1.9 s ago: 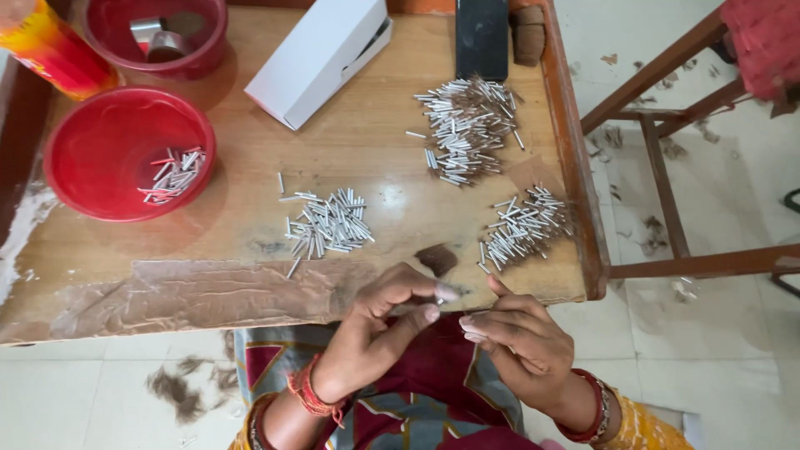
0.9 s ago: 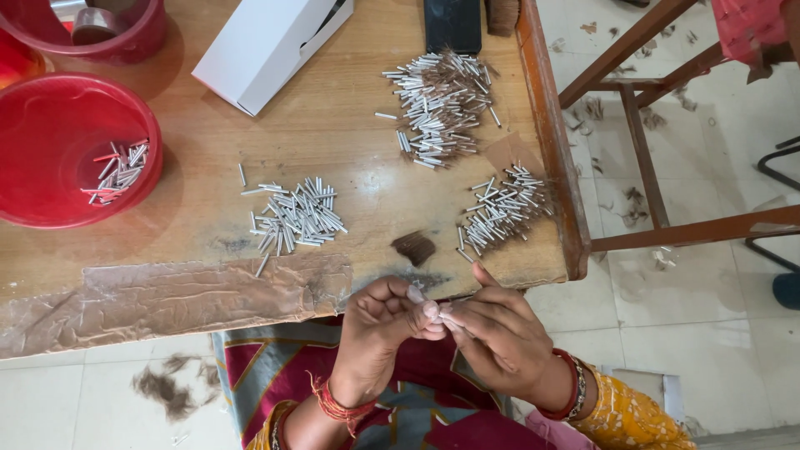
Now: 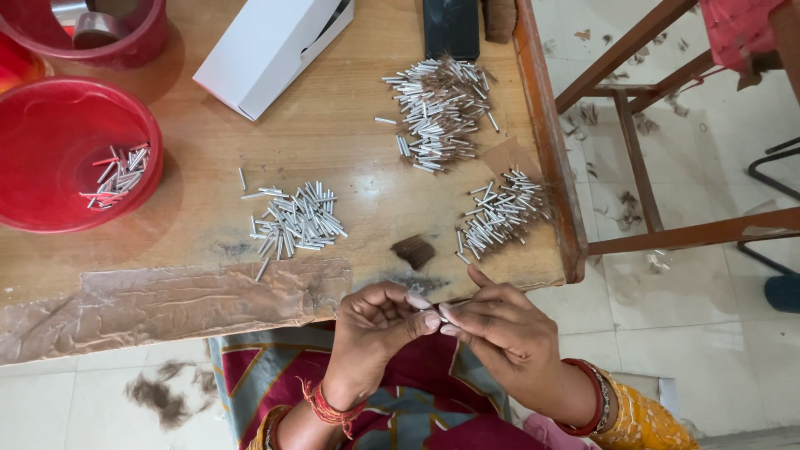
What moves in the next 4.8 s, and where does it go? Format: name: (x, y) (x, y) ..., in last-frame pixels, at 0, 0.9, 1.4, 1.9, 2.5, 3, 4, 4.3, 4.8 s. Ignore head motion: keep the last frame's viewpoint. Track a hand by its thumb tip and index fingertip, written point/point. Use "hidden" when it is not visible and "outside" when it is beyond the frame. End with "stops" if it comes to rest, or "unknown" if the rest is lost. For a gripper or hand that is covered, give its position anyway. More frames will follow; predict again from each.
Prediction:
small flat bundle of brown hair: (412, 251) (412, 251) (428, 273) (430, 271) (418, 253) stops
small silver metal tube: (442, 319) (476, 245) hidden hidden hidden hidden hidden hidden hidden
left hand: (428, 317)/(421, 300) (407, 249)/(400, 233) (423, 267)/(422, 252) (428, 281)/(428, 254) (409, 271)/(394, 246) (420, 319)/(409, 301) (354, 283)/(353, 279) (295, 260)/(297, 250) (432, 320)/(432, 303)
right hand: (462, 332)/(450, 309) (495, 259)/(485, 240) (472, 298)/(446, 287) (451, 305)/(443, 296) (448, 310)/(439, 293) (446, 327)/(445, 310) (460, 324)/(449, 311) (461, 324)/(447, 310) (462, 334)/(457, 321)

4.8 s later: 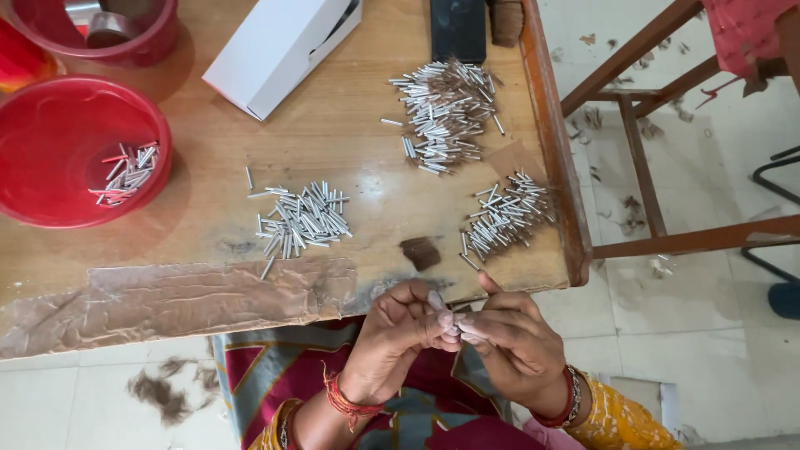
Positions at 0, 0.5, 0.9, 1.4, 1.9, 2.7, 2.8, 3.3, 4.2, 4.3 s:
small flat bundle of brown hair: (420, 252) (420, 252) (420, 252) (420, 252) (420, 252) (426, 254) (432, 264) (436, 266) (426, 249) (423, 252)
small silver metal tube: (452, 329) (458, 329) (448, 313) (447, 314) (453, 325) hidden hidden hidden hidden hidden
left hand: (440, 317)/(440, 301) (445, 316)/(443, 305) (434, 305)/(428, 297) (433, 312)/(427, 300) (436, 315)/(433, 308) (422, 249)/(418, 232) (427, 256)/(426, 243) (437, 276)/(435, 247) (416, 265)/(402, 245) (399, 276)/(385, 256)
right hand: (470, 332)/(466, 319) (470, 333)/(470, 317) (464, 320)/(457, 303) (459, 333)/(457, 299) (469, 335)/(459, 314) (489, 286)/(462, 272) (481, 292)/(450, 285) (455, 300)/(448, 287) (456, 307)/(446, 291) (459, 312)/(446, 291)

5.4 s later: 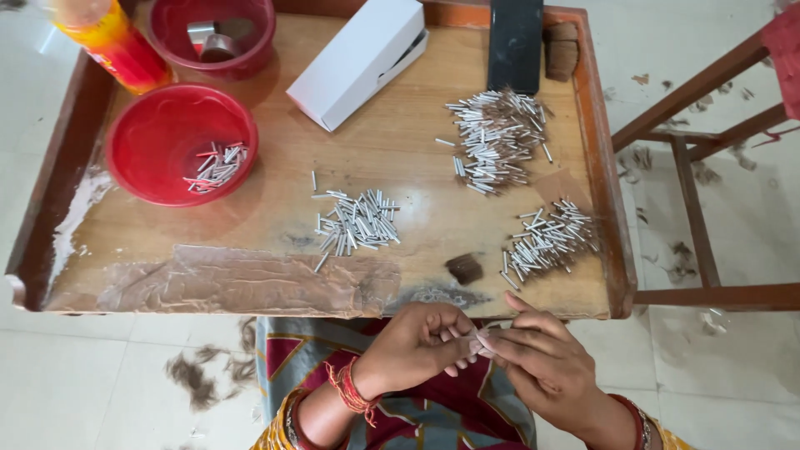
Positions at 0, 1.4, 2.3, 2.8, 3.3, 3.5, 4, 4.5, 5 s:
small flat bundle of brown hair: (464, 269) (464, 269) (464, 269) (464, 269) (464, 269) (471, 278) (476, 280) (475, 279) (464, 258)
small silver metal tube: hidden (486, 347) (480, 328) (485, 338) (528, 268) hidden hidden hidden hidden
left hand: (470, 344)/(472, 344) (475, 333)/(473, 323) (465, 324)/(460, 312) (471, 332)/(468, 322) (461, 275)/(456, 261) (468, 275)/(465, 261) (475, 287)/(475, 262) (478, 293)/(472, 265) (450, 274)/(439, 253)
right hand: (496, 352)/(485, 331) (495, 351)/(497, 337) (491, 345)/(494, 311) (497, 349)/(494, 324) (542, 278)/(542, 255) (518, 316)/(487, 302) (491, 315)/(488, 301) (494, 319)/(487, 311) (491, 323)/(482, 307)

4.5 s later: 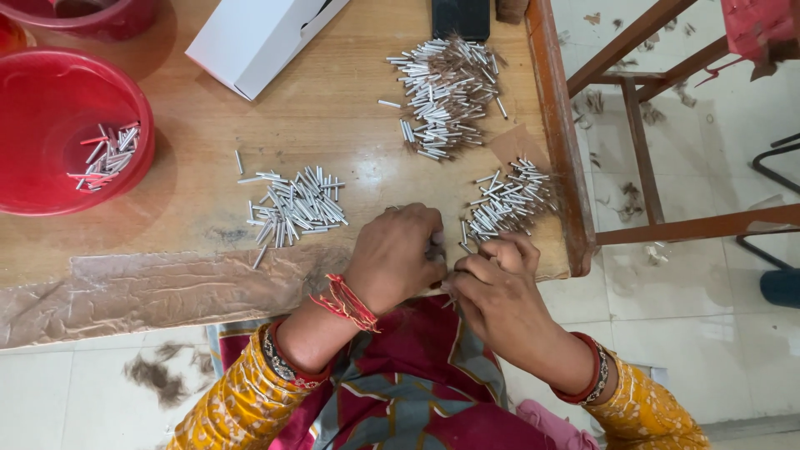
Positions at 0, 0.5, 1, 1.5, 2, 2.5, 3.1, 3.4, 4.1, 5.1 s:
small flat bundle of brown hair: (436, 255) (421, 237) stops
small silver metal tube: hidden hidden hidden hidden hidden (424, 278) (449, 326) (441, 318) (446, 312) (466, 261)
left hand: (441, 269)/(433, 241) (408, 255)/(394, 233) (428, 308)/(421, 295) (436, 315)/(438, 314) (325, 236)/(327, 238) (410, 288)/(419, 261) (436, 312)/(436, 302) (430, 305)/(428, 298) (428, 308)/(425, 298) (433, 276)/(429, 263)
right hand: (459, 295)/(451, 287) (456, 299)/(446, 284) (452, 317)/(450, 300) (456, 324)/(449, 306) (470, 309)/(457, 294) (468, 312)/(458, 299) (460, 328)/(459, 316) (454, 321)/(451, 305) (450, 333)/(453, 288) (486, 275)/(479, 262)

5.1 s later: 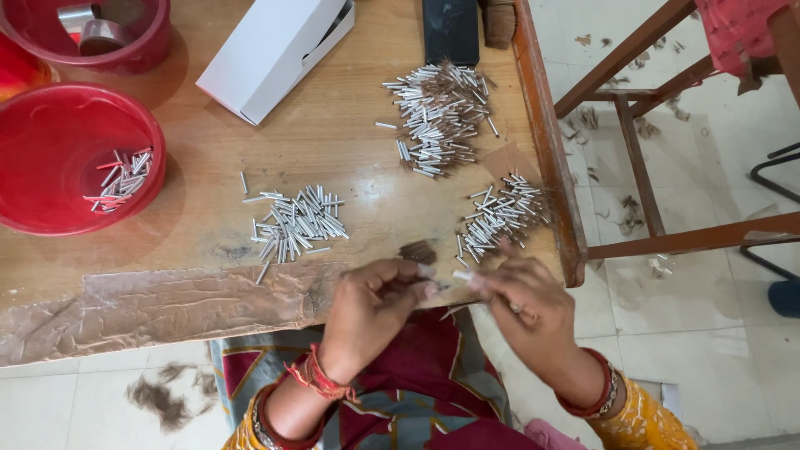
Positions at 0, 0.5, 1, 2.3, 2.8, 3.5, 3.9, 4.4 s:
small flat bundle of brown hair: (418, 252) (433, 276) (433, 277) (413, 258) stops
left hand: (430, 291)/(426, 278) (424, 273)/(426, 261) (428, 278)/(426, 258) (423, 326)/(420, 318) (434, 330)/(433, 333) (360, 272)/(356, 262) (431, 320)/(430, 307) (433, 322)/(434, 316)
right hand: (482, 288)/(474, 276) (478, 295)/(444, 284) (449, 301)/(444, 291) (448, 333)/(446, 323) (455, 340)/(443, 321) (461, 327)/(448, 314) (463, 338)/(459, 323) (458, 343)/(454, 326)

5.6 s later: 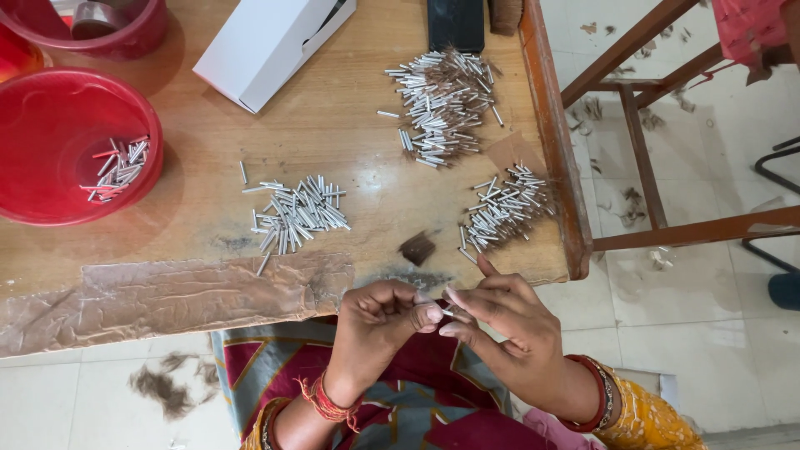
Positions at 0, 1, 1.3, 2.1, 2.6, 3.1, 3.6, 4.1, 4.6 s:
small flat bundle of brown hair: (416, 247) (416, 247) (416, 247) (423, 252) (437, 268) (437, 268) (438, 265) (439, 263) (433, 248)
left hand: (429, 311)/(425, 304) (428, 314)/(427, 315) (429, 321)/(426, 314) (369, 255)/(360, 225) (407, 276)/(399, 228) (444, 271)/(420, 223) (435, 266)/(437, 254) (437, 276)/(438, 250) (432, 258)/(433, 233)
right hand: (452, 329)/(452, 290) (458, 328)/(450, 312) (464, 330)/(451, 313) (431, 275)/(413, 242) (449, 280)/(444, 234) (483, 310)/(476, 233) (486, 292)/(452, 278) (463, 296)/(454, 285) (460, 306)/(453, 297)

